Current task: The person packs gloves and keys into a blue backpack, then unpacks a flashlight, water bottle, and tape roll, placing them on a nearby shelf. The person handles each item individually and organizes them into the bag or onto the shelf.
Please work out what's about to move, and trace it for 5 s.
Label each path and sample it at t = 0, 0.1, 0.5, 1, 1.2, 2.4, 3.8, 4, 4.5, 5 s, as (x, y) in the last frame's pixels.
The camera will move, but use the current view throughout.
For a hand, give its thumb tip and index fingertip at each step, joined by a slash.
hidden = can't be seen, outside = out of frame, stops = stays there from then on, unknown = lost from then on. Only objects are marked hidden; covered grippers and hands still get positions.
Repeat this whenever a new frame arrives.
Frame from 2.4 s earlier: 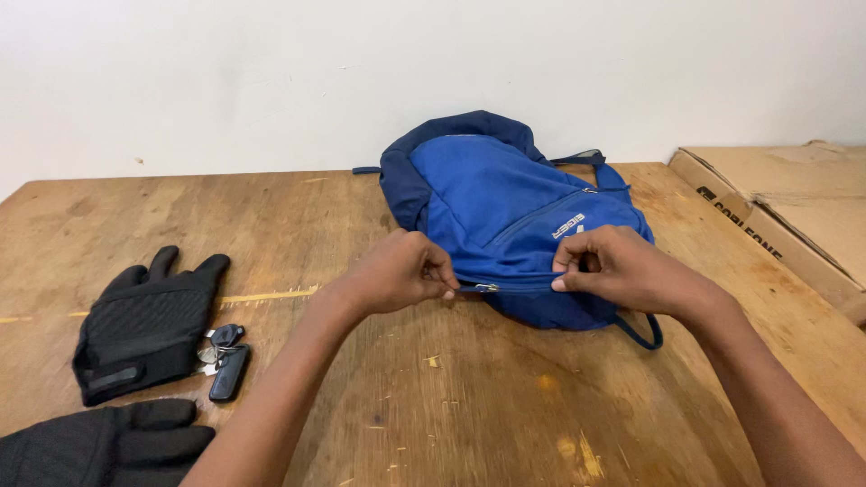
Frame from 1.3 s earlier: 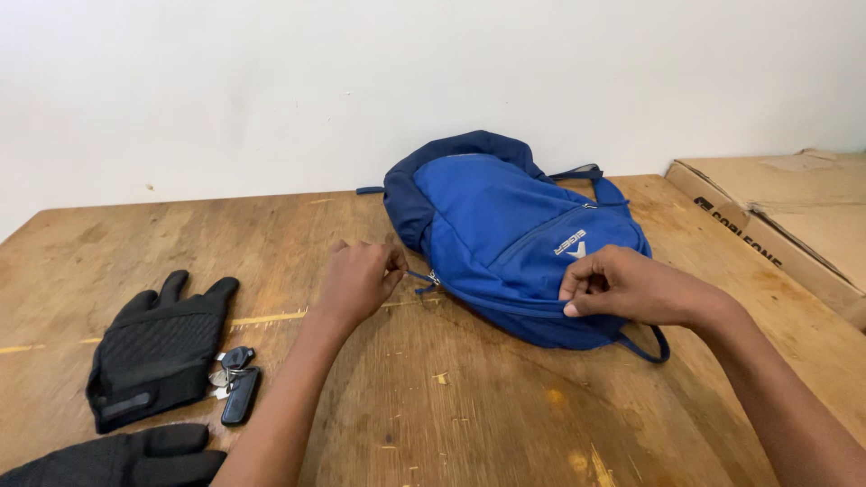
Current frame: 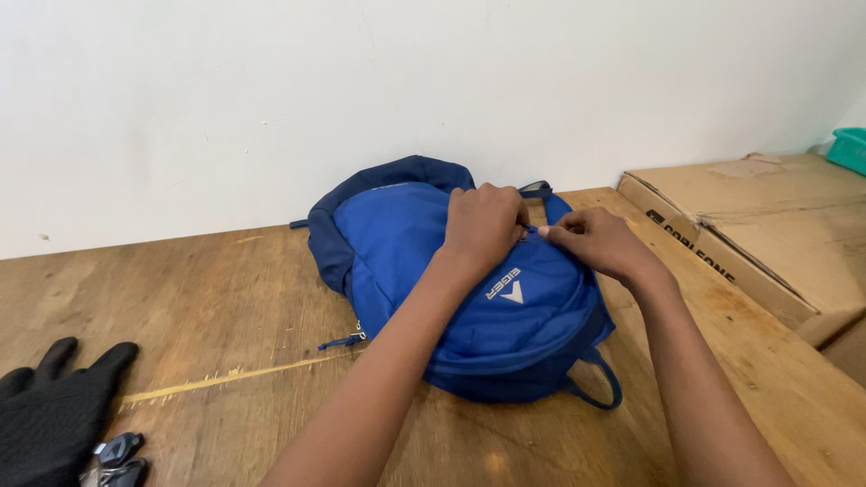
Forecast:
blue backpack: (453, 277) (447, 277) (444, 281) (453, 278) (449, 280) (460, 273) (457, 277) (459, 279) (431, 280) (400, 279)
left hand: (520, 232)/(517, 225) (501, 229)/(503, 233) (486, 237)/(493, 242) (496, 233)/(500, 221) (476, 247)/(485, 236) (442, 275)/(440, 277) (459, 293)/(442, 270) (444, 275)/(438, 257) (386, 243)/(384, 241) (348, 270)/(369, 267)
right hand: (543, 235)/(561, 243) (530, 241)/(547, 247) (524, 252)/(549, 259) (532, 242)/(539, 242) (529, 242)/(540, 244) (514, 251)/(519, 247) (495, 274)/(483, 262) (497, 268)/(477, 246) (468, 271)/(453, 254) (402, 348)/(379, 293)

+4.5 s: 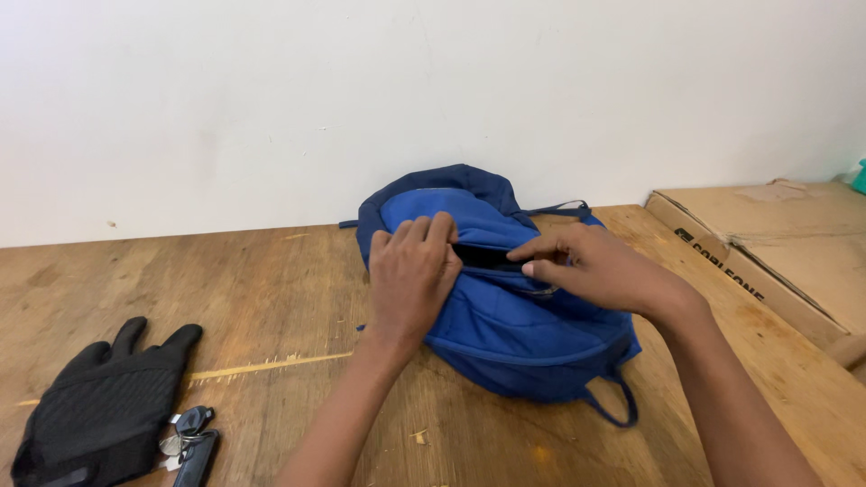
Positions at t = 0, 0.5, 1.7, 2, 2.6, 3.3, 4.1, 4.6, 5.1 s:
blue backpack: (490, 277) (458, 276) (447, 274) stops
black glove: (104, 406) (104, 406) (157, 380) (169, 349) (213, 246) (241, 250) (239, 255) (229, 256) (262, 277)
left hand: (447, 240)/(446, 238) (405, 265)/(424, 263) (160, 357)/(140, 317) (150, 324)/(128, 257) (233, 222)/(204, 194) (255, 250)/(224, 194) (260, 299)/(243, 201) (244, 270)/(257, 249) (303, 282)/(295, 276)
right hand: (527, 270)/(509, 254) (461, 342)/(436, 289) (208, 351)/(251, 347) (211, 300)/(238, 299) (310, 220)/(323, 218) (341, 223)/(354, 198) (323, 264)/(315, 220) (313, 255)/(313, 224) (322, 268)/(324, 237)

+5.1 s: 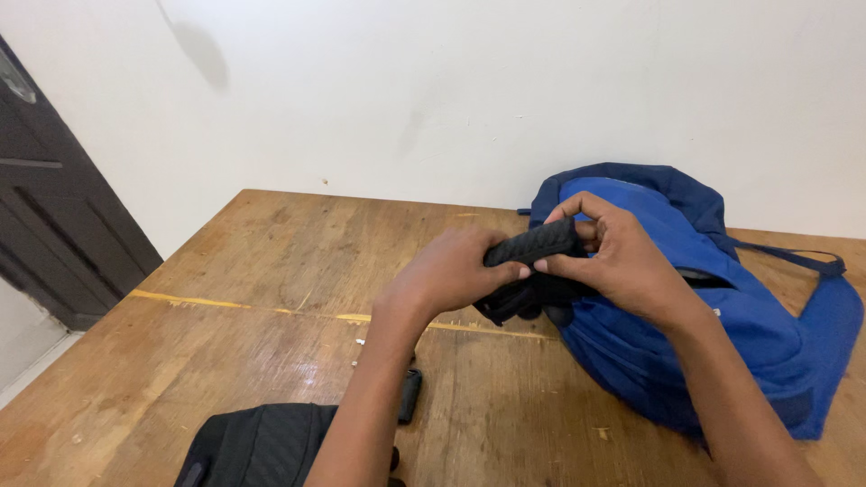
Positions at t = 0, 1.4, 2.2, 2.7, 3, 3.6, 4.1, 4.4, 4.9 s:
blue backpack: (670, 291) (670, 291) (670, 291) (670, 291) (681, 295) (703, 309) (688, 303) stops
black glove: (528, 271) (503, 236) (536, 242) (654, 201) (819, 168) (732, 259) (693, 286) (702, 263) (675, 271)
left hand: (524, 275)/(505, 264) (494, 203)/(500, 196) (529, 234)/(510, 208) (640, 291)/(615, 189) (655, 266)/(686, 211) (673, 226)/(670, 212) (673, 232)/(665, 218) (678, 241)/(676, 206) (627, 239)/(640, 206)
right hand: (541, 264)/(546, 231) (529, 235)/(513, 214) (532, 246)/(523, 240) (675, 201)/(660, 157) (808, 188)/outside (771, 283)/(724, 230) (730, 330)/(676, 282) (741, 269)/(719, 229) (718, 320)/(650, 290)

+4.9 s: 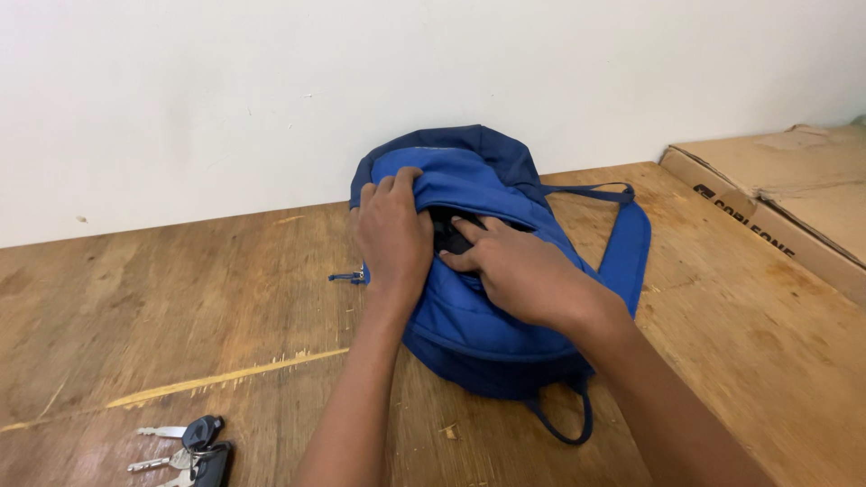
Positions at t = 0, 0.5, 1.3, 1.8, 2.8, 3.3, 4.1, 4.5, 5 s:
black glove: (453, 233) (444, 237) (474, 234) (470, 233) hidden hidden hidden hidden hidden
left hand: (413, 211)/(416, 175) (415, 211)/(422, 189) (440, 203)/(446, 199) (444, 204)/(448, 200) (439, 198)/(446, 195) (442, 203)/(450, 198) (361, 269)/(363, 260) (165, 340)/(170, 304) (158, 339)/(156, 304)
right hand: (494, 271)/(439, 257) (489, 266)/(442, 258) (523, 271)/(484, 252) (473, 267)/(477, 248) (469, 273)/(438, 226) (450, 239)/(462, 246) (422, 262)/(416, 242) (206, 437)/(218, 414) outside/(107, 480)

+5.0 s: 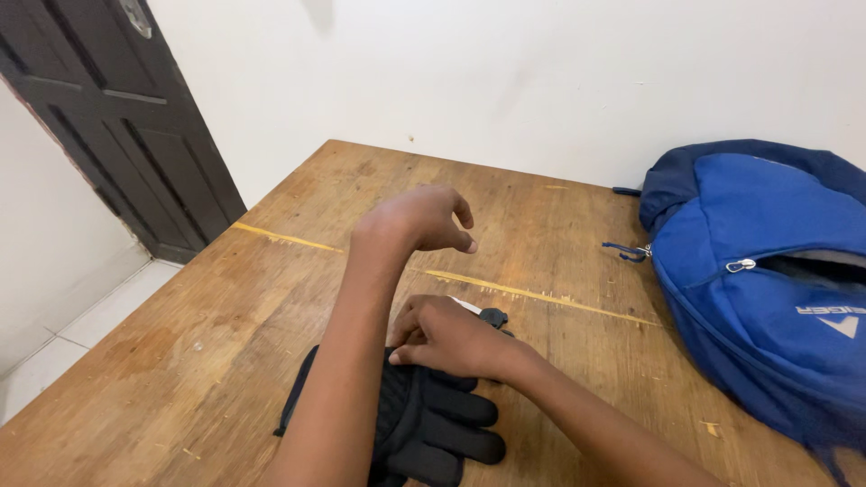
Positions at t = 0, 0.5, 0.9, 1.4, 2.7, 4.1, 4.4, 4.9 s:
black glove: (395, 413) (462, 304) (675, 210) (786, 217) (850, 207) outside outside outside
left hand: (469, 254)/(464, 223) (484, 226)/(472, 215) (614, 183)/(569, 145) (668, 195)/(661, 185) (664, 209)/(680, 158) (701, 166)/(662, 147) (706, 168)/(717, 152) (777, 217)/(732, 172)
right hand: (391, 361)/(396, 347) (492, 247)/(490, 252) (692, 191)/(691, 194) (740, 202)/(719, 174) (744, 224)/(735, 197) (769, 198)/(751, 178) (763, 205)/(734, 183) (756, 191)/(767, 176)

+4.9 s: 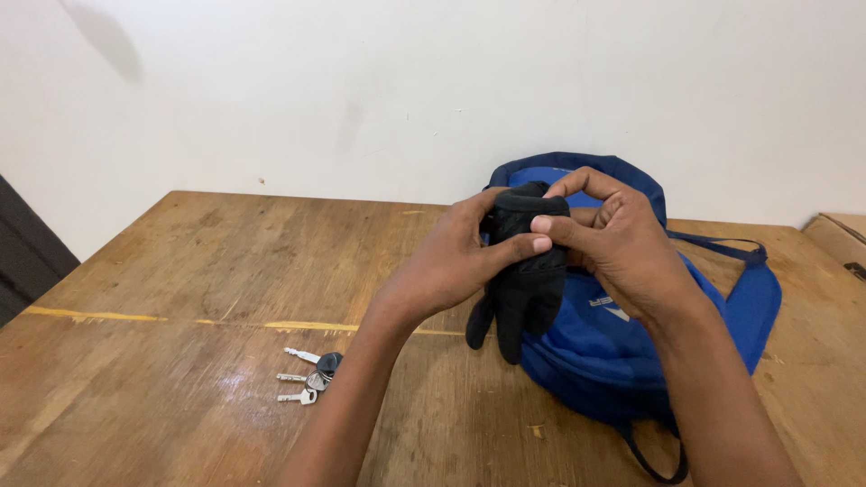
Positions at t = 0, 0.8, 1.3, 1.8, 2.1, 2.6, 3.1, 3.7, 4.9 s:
black glove: (524, 266) (522, 272) (512, 261) (533, 253) (533, 247) (504, 253) (528, 228) (519, 214) (574, 271)
left hand: (547, 242)/(527, 205) (540, 241)/(531, 218) (524, 219)/(505, 201) (534, 240)/(510, 198) (534, 259)/(517, 188) (480, 228)/(504, 204) (488, 213)/(508, 189) (513, 224)/(501, 184) (561, 226)/(564, 216)
right hand: (541, 220)/(550, 206) (545, 215)/(559, 223) (526, 235)/(510, 215) (538, 227)/(539, 198) (540, 233)/(542, 197) (560, 200)/(511, 217) (536, 236)/(533, 183) (536, 214)/(526, 158) (571, 279)/(578, 252)

